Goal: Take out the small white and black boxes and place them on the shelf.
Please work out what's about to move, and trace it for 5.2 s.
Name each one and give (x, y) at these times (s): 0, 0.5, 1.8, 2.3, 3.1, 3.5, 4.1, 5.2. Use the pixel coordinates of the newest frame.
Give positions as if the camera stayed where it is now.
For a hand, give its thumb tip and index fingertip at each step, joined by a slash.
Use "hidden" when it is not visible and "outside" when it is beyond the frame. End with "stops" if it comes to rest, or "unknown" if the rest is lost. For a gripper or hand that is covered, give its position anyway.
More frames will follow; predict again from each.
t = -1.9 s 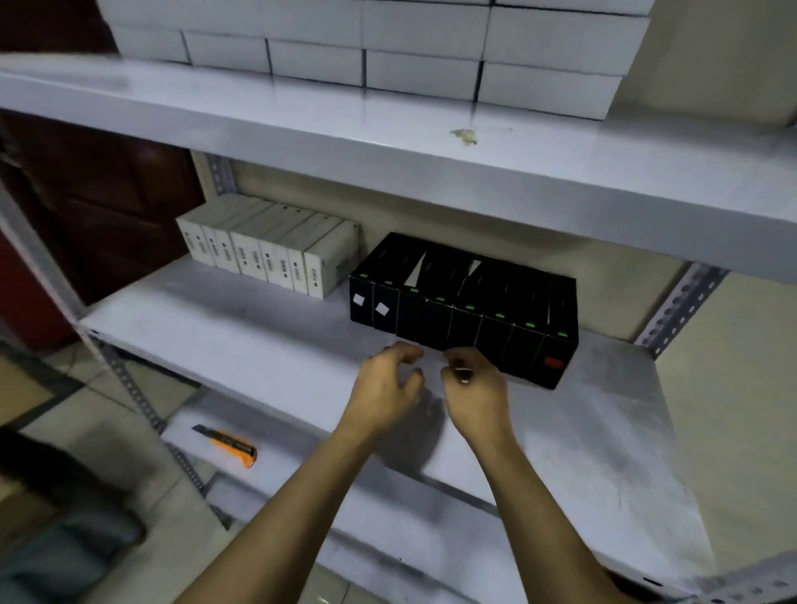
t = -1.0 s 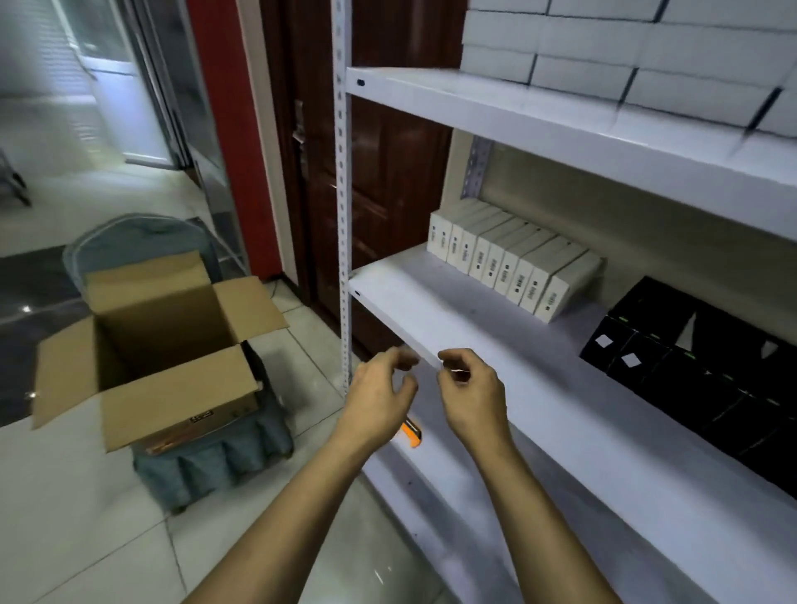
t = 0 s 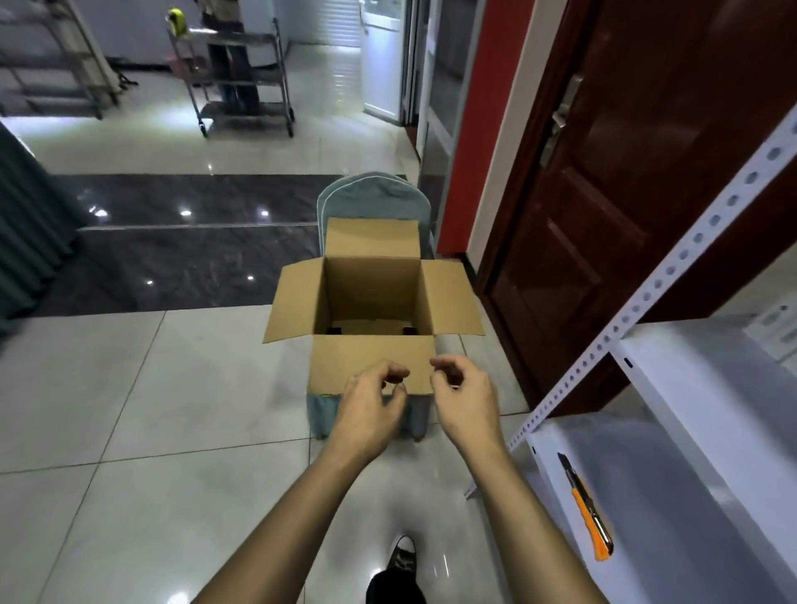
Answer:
small black box with green print: (334, 331) (334, 331) (334, 331) (334, 331) (334, 331) (340, 333) (341, 332) (353, 276)
small black box with green print: (410, 331) (410, 331) (410, 331) (410, 331) (410, 331) (399, 330) (404, 329) (399, 280)
left hand: (399, 381)/(408, 368) (387, 324)/(391, 315) (349, 291)/(352, 289) (351, 314)/(350, 311) (349, 349)/(335, 336) (346, 355)/(346, 336) (345, 350)/(345, 330) (363, 290)/(355, 269)
right hand: (436, 371)/(429, 358) (421, 318)/(416, 312) (393, 294)/(390, 291) (394, 314)/(395, 312) (393, 345)/(409, 337) (392, 351)/(398, 334) (395, 350)/(404, 329) (392, 287)/(409, 267)

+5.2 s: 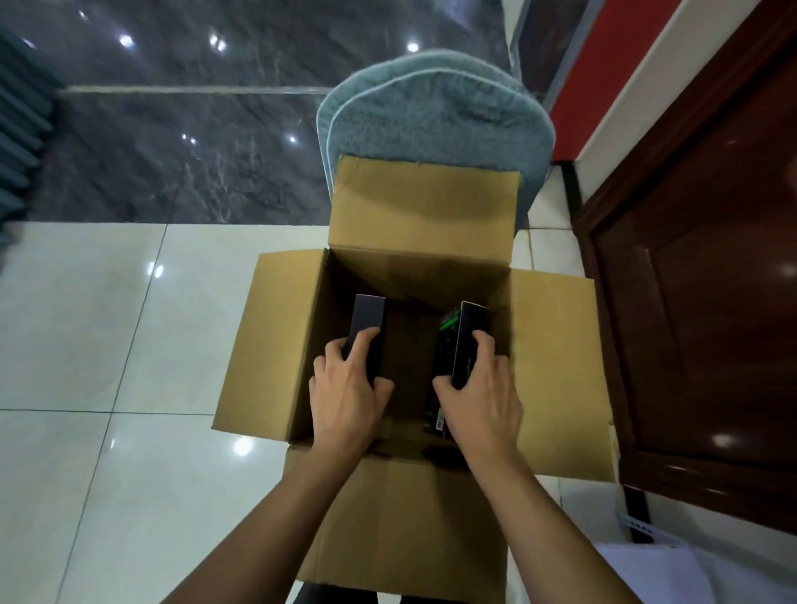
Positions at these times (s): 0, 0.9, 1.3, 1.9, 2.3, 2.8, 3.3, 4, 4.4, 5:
small black box with green print: (365, 342) (433, 356) (526, 465) outside outside hidden hidden hidden hidden hidden
small black box with green print: (457, 361) (569, 400) (653, 547) outside outside hidden hidden hidden hidden hidden
left hand: (382, 375)/(370, 325) (452, 371)/(467, 289) (553, 491)/(609, 397) outside unknown
right hand: (442, 372)/(484, 329) (574, 428)/(666, 388) outside unknown

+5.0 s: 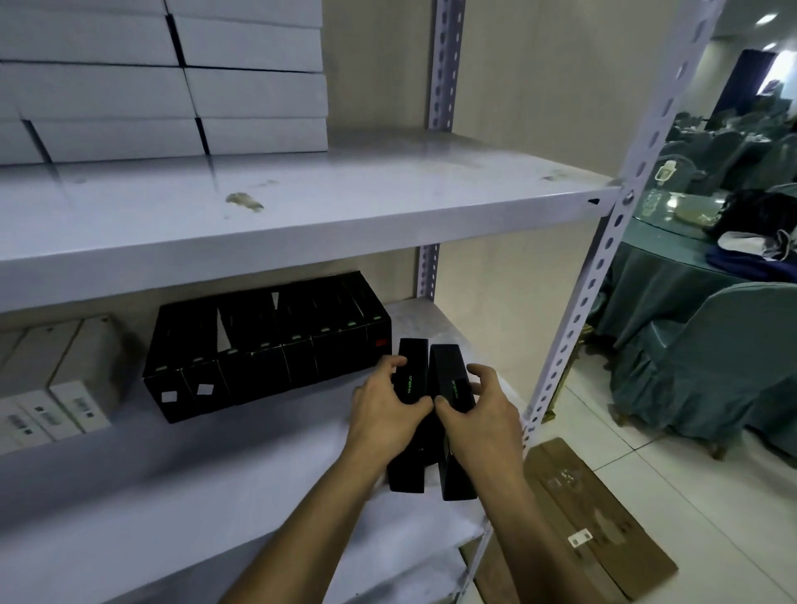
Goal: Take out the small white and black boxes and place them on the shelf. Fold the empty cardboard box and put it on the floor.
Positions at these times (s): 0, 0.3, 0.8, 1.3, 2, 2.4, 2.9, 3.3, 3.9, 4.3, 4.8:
small black box with green print: (410, 411) (423, 395) (422, 364) (409, 346) (396, 319) (391, 309) (389, 315) (389, 315) (389, 315) hidden hidden
small black box with green print: (453, 417) (452, 398) (442, 366) (427, 344) (410, 319) (404, 309) (406, 310) (406, 310) (406, 310) hidden hidden
left hand: (428, 394)/(407, 355) (442, 373)/(420, 346) (458, 376)/(435, 344) (436, 355)/(419, 330) (413, 332)/(403, 313) (407, 328)/(396, 301) (400, 354)/(390, 315) (345, 403)/(326, 370) (147, 539)/(120, 519) outside outside
right hand: (444, 395)/(464, 366) (456, 372)/(467, 352) (464, 344)/(454, 341) (458, 336)/(452, 329) (448, 322)/(434, 315) (440, 319)/(435, 313) (436, 333)/(433, 322) (374, 367)/(369, 351) (194, 478)/(177, 464) outside outside

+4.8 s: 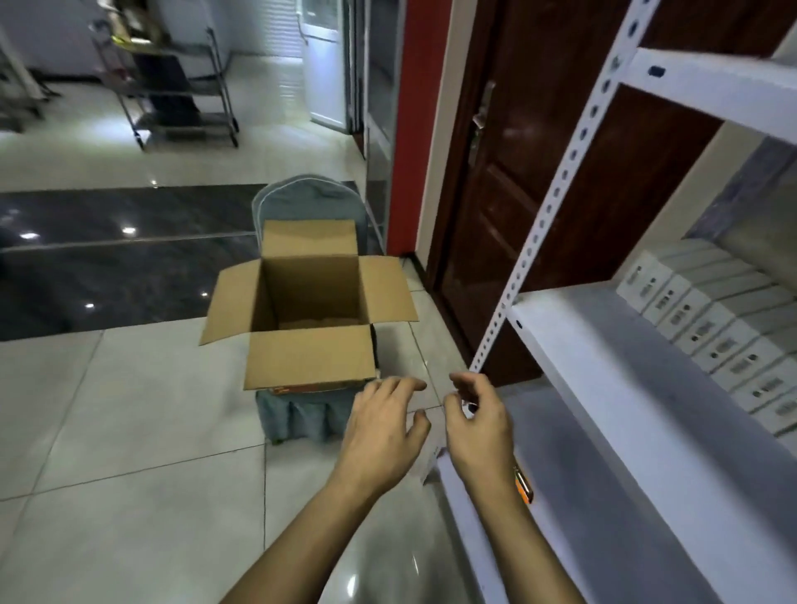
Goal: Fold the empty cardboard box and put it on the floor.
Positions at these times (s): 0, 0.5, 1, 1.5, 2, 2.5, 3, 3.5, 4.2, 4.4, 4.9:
left hand: (421, 403)/(423, 374) (340, 365)/(340, 346) (321, 330)/(320, 319) (280, 333)/(269, 326) (262, 341)/(247, 345) (257, 334)/(248, 336) (252, 307)/(246, 306) (241, 278)/(257, 283) (267, 358)/(252, 340) (269, 360)/(257, 356) (270, 345)/(262, 344)
right hand: (448, 393)/(446, 374) (367, 351)/(364, 337) (369, 311)/(367, 304) (368, 307)/(370, 307) (365, 328)/(369, 334) (369, 317)/(372, 317) (369, 290)/(370, 289) (384, 273)/(375, 278) (362, 344)/(369, 336) (359, 360)/(370, 357) (371, 340)/(385, 343)

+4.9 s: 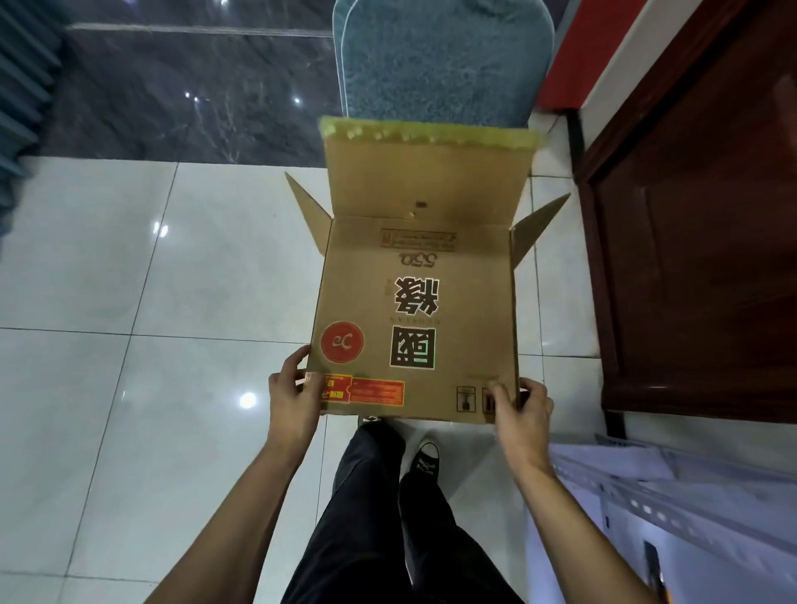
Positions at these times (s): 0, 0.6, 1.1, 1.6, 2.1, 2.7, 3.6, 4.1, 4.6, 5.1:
orange utility knife: (655, 575) (655, 575) (655, 575) (655, 575) (655, 575) (655, 575) (655, 575) (655, 575) (655, 601) (652, 603)
left hand: (324, 361)/(315, 345) (326, 293)/(308, 251) (330, 231)/(320, 211) (395, 315)/(394, 255) (382, 295)/(390, 228) (411, 303)/(422, 261) (513, 484)/(536, 461) (560, 580)/(589, 563) (554, 589)/(580, 571) (569, 596)/(589, 573)
right hand: (494, 381)/(516, 380) (506, 299)/(540, 284) (482, 268)/(504, 240) (462, 255)/(509, 210) (453, 283)/(484, 238) (468, 301)/(502, 264) (554, 505)/(581, 483) outside outside outside

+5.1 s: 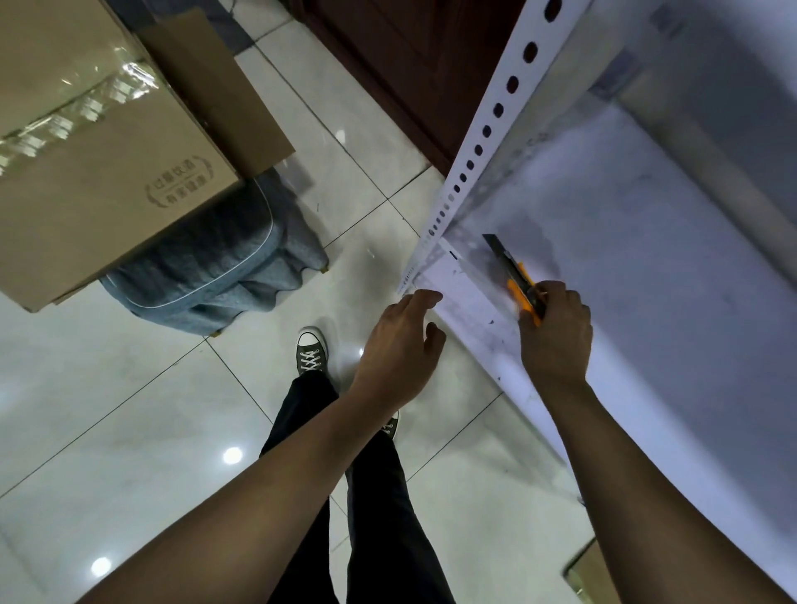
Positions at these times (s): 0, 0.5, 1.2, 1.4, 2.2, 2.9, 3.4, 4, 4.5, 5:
orange utility knife: (521, 284) (438, 311) (336, 273) (283, 255) (150, 213) (73, 163) (10, 176) outside (14, 148) (73, 92)
left hand: (431, 326)/(437, 296) (417, 324)/(424, 297) (270, 277)/(288, 254) (200, 254)/(220, 232) (49, 209)/(47, 181) (8, 210)/outside (35, 201)/outside (36, 201)/outside (59, 206)/outside (62, 209)/outside
right hand: (527, 317)/(537, 296) (439, 346)/(451, 317) (309, 296)/(311, 259) (248, 271)/(244, 231) (96, 220)/(75, 178) outside outside outside outside outside

